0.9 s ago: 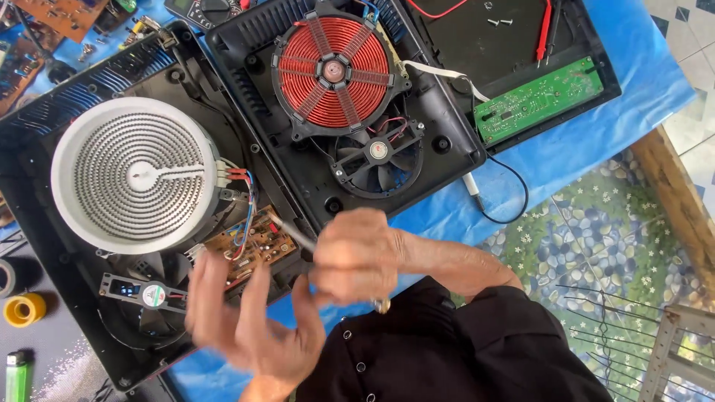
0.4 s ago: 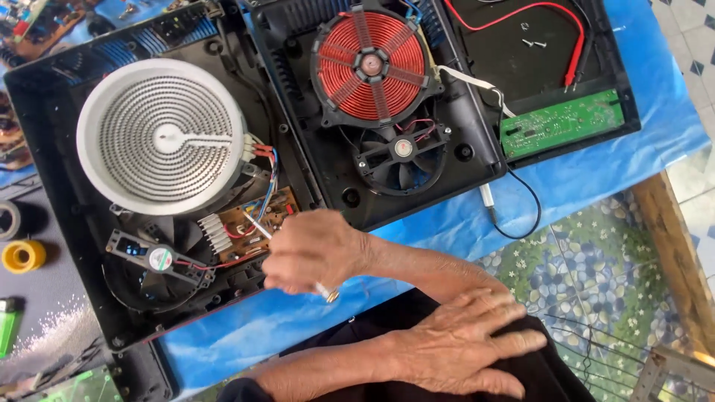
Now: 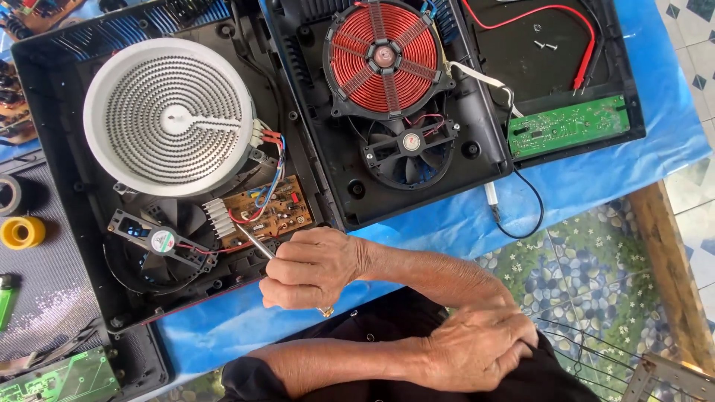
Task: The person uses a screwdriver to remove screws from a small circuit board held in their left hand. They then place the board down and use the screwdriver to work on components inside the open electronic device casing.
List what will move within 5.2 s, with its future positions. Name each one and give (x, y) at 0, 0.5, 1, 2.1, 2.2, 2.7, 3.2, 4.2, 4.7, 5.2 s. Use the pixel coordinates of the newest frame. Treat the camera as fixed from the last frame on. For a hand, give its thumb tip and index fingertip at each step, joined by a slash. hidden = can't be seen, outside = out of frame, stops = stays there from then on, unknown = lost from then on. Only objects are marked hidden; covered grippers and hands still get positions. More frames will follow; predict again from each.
clear-handled tester screwdriver with brass cap: (280, 267) (286, 277) (298, 270) (285, 292) (314, 267) (464, 154) (377, 186) (365, 156) (357, 137) (264, 110)
left hand: (521, 350)/(524, 346) (519, 341)/(498, 313) (517, 335)/(516, 327) (511, 361)/(539, 322) (505, 359)/(529, 329) (493, 338)/(503, 325) (527, 342)/(557, 323) (519, 335)/(544, 304) (333, 136)/(321, 81) (223, 76)/(251, 69)
right hand: (259, 294)/(266, 282) (262, 301)/(271, 288) (270, 289)/(280, 278) (262, 298)/(262, 305) (283, 291)/(290, 269) (435, 165)/(442, 147) (369, 188)/(366, 186) (375, 58)/(370, 69) (343, 137)/(329, 115) (600, 4)/outside

